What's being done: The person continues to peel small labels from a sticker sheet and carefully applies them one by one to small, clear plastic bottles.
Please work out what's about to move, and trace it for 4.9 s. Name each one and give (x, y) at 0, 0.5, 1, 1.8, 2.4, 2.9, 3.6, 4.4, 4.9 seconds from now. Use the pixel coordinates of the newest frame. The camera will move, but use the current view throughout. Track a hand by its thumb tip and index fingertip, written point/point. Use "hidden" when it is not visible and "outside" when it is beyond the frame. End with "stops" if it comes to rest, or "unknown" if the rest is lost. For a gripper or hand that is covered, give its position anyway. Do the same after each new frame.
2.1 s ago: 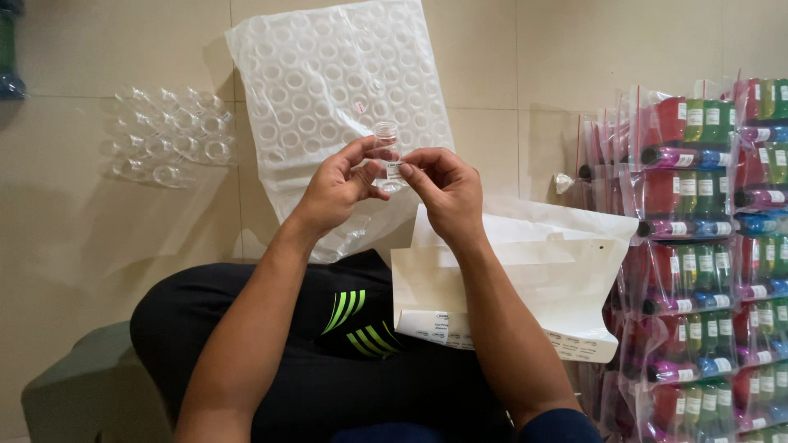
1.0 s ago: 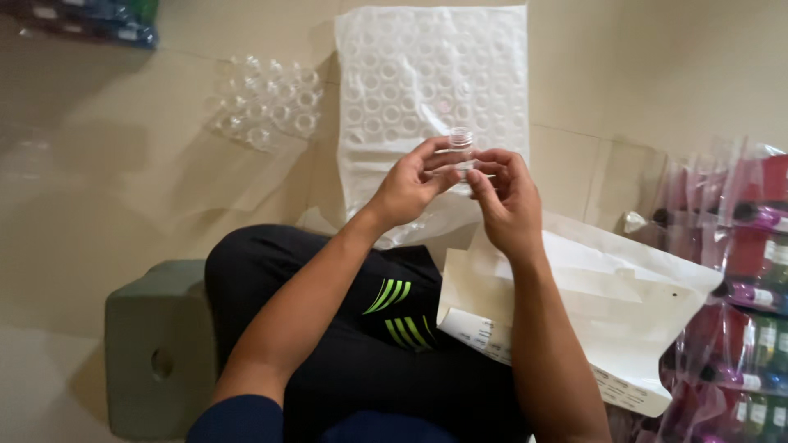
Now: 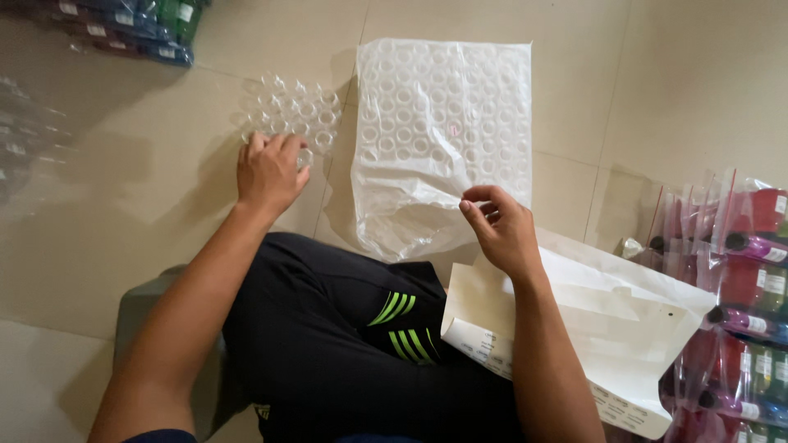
white sticker sheet: (576, 330) (576, 330) (576, 330) (567, 330) (617, 318) (620, 316) (627, 310) stops
left hand: (305, 169)/(302, 148) (299, 164)/(297, 146) (297, 165)/(292, 150) (496, 347)/(502, 332) (515, 324)/(545, 313) (580, 352)/(579, 343) (590, 354)/(585, 345) (594, 349)/(578, 343) (595, 348)/(575, 343)
right hand: (463, 204)/(466, 195) (462, 205)/(464, 201) (463, 203)/(465, 200) (689, 223)/(677, 212) (589, 380)/(597, 362) (599, 376)/(605, 365) (611, 371)/(614, 367) (611, 364)/(610, 363) (609, 361)/(608, 360)

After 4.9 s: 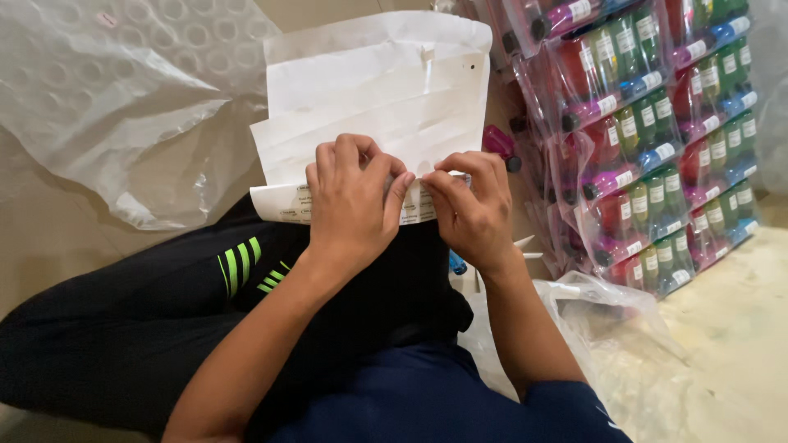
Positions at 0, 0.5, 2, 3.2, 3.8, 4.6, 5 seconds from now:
white sticker sheet: (373, 117) (373, 112) (355, 143) (349, 163) (348, 169) (345, 166) (344, 162)
left hand: (407, 174)/(393, 181) (414, 179)/(398, 180) (398, 212)/(396, 207) (457, 381)/(535, 359) (476, 430)/outside (390, 225)/(386, 227) (383, 221)/(392, 221)
right hand: (426, 177)/(426, 176) (428, 178)/(432, 176) (467, 205)/(469, 191) (454, 203)/(456, 200) (453, 213)/(456, 207) (438, 212)/(433, 210) (412, 216)/(405, 221)

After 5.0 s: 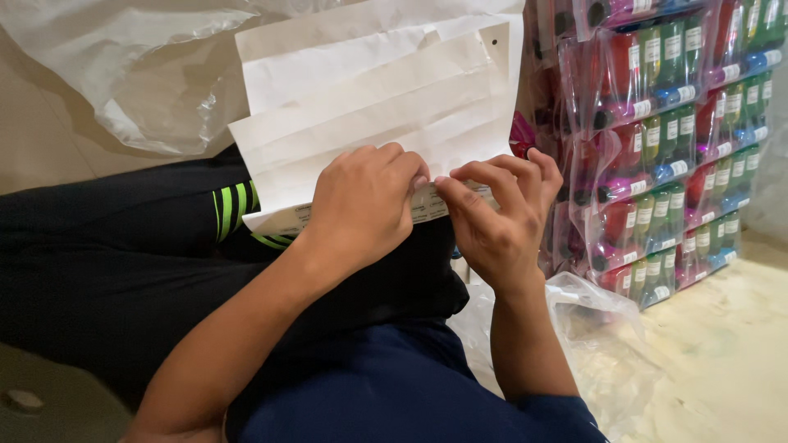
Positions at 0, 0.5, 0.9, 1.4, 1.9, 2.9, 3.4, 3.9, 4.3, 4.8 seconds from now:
small clear plastic bottle: hidden hidden hidden hidden hidden hidden hidden hidden (185, 45) outside
white sticker sheet: (376, 111) (373, 115) (375, 107) (375, 106) (403, 111) (451, 122) (463, 129) stops
small printed label: hidden hidden hidden hidden hidden (381, 227) outside outside outside outside
left hand: (410, 180)/(417, 183) (413, 180)/(418, 178) (422, 174)/(420, 175) (416, 190)/(418, 174) (324, 197)/(328, 189) (384, 206)/(381, 199) (310, 150)/(307, 151) (191, 11)/(179, 21) (180, 38)/(170, 36) outside
right hand: (446, 178)/(440, 181) (452, 176)/(441, 182) (445, 171)/(448, 177) (449, 174)/(450, 167) (475, 173)/(475, 172) (405, 238)/(410, 234) outside outside outside outside

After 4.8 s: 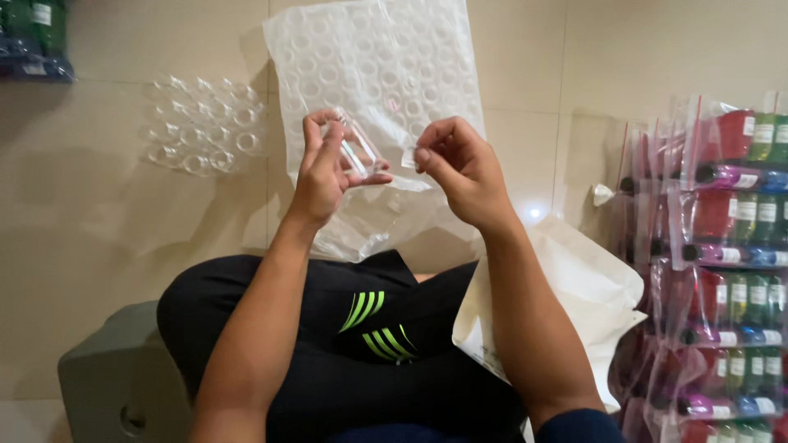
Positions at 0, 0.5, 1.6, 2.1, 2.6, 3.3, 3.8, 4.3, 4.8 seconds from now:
small clear plastic bottle: (357, 146) (382, 135) (388, 138) (392, 139) (391, 142) (385, 140) (286, 171) (238, 168) (239, 162)
small printed label: (410, 158) (405, 149) (400, 154) (397, 157) (396, 156) (390, 153) hidden hidden hidden
left hand: (334, 121)/(336, 113) (368, 133)/(369, 109) (374, 133)/(384, 108) (377, 138)/(389, 112) (377, 138)/(388, 112) (385, 147)/(388, 122) (303, 180)/(288, 147) (247, 182)/(234, 161) (244, 177)/(231, 159)
right hand: (417, 150)/(420, 139) (412, 143)/(415, 135) (407, 150)/(419, 126) (405, 152)/(419, 129) (406, 150)/(421, 132) (395, 150)/(402, 131) (362, 188)/(356, 156) (375, 186)/(374, 171) (383, 179)/(385, 170)

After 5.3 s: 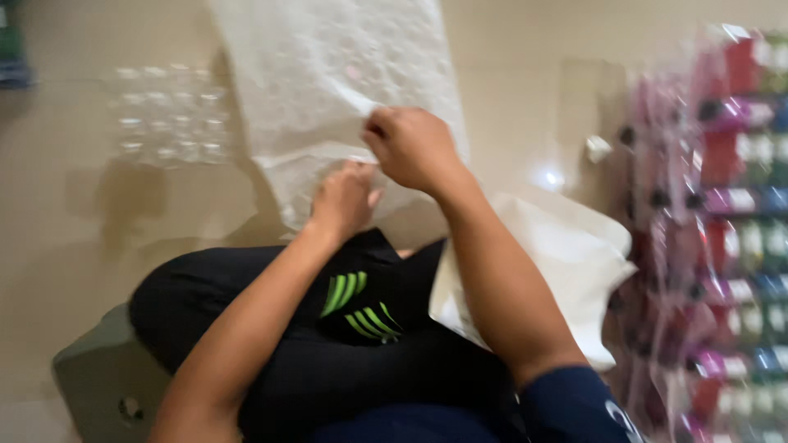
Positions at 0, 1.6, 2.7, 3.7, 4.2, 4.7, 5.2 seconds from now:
small clear plastic bottle: hidden (376, 272) (522, 288) (521, 288) stops
white sticker sheet: (542, 277) (532, 267) (517, 243) (522, 245) (519, 246) (516, 244) (524, 258)
left hand: (376, 193)/(367, 178) (414, 281)/(384, 279) (533, 308)/(517, 294) (531, 309)/(519, 292) (532, 308)/(517, 290) (532, 309)/(518, 289) (548, 313)/(518, 271)
right hand: (366, 133)/(373, 132) (621, 336)/(620, 303) (565, 307)/(571, 304) (550, 321)/(551, 319) (552, 326)/(553, 324) (548, 319)/(551, 319) (619, 340)/(617, 337)

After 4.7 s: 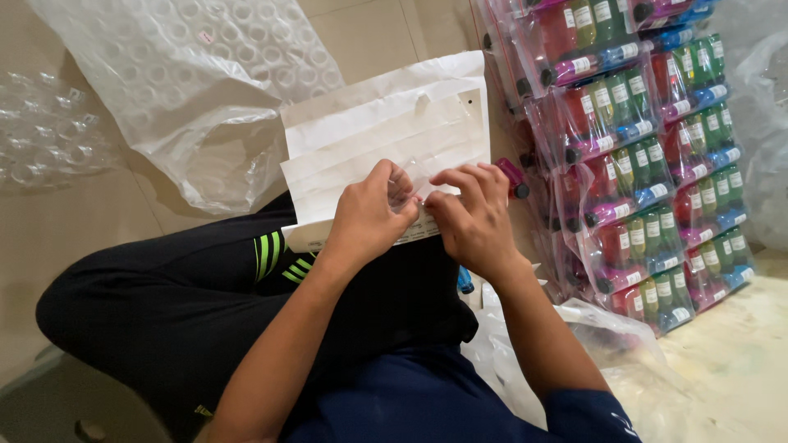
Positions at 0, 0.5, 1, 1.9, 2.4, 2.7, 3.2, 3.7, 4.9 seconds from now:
small clear plastic bottle: (403, 185) (391, 178) (406, 230) (188, 109) (208, 117) (207, 108) (213, 98) stops
white sticker sheet: (385, 150) (389, 156) (354, 185) (371, 203) stops
small printed label: hidden (449, 205) (306, 64) (254, 82) (224, 107) (225, 113) (229, 108) (226, 99) (225, 105)
left hand: (419, 204)/(405, 193) (417, 194)/(391, 171) (418, 234)/(422, 209) (158, 86)/(182, 94) (177, 102)/(208, 99) (187, 106)/(208, 87) (205, 104)/(218, 81) stops
right hand: (426, 203)/(431, 203) (461, 186)/(462, 186) (319, 30)/(336, 27) (248, 64)/(247, 53) (230, 103)/(223, 94) (224, 101)/(225, 92) (230, 98)/(224, 91) (231, 90)/(247, 70) (225, 97)/(248, 81)

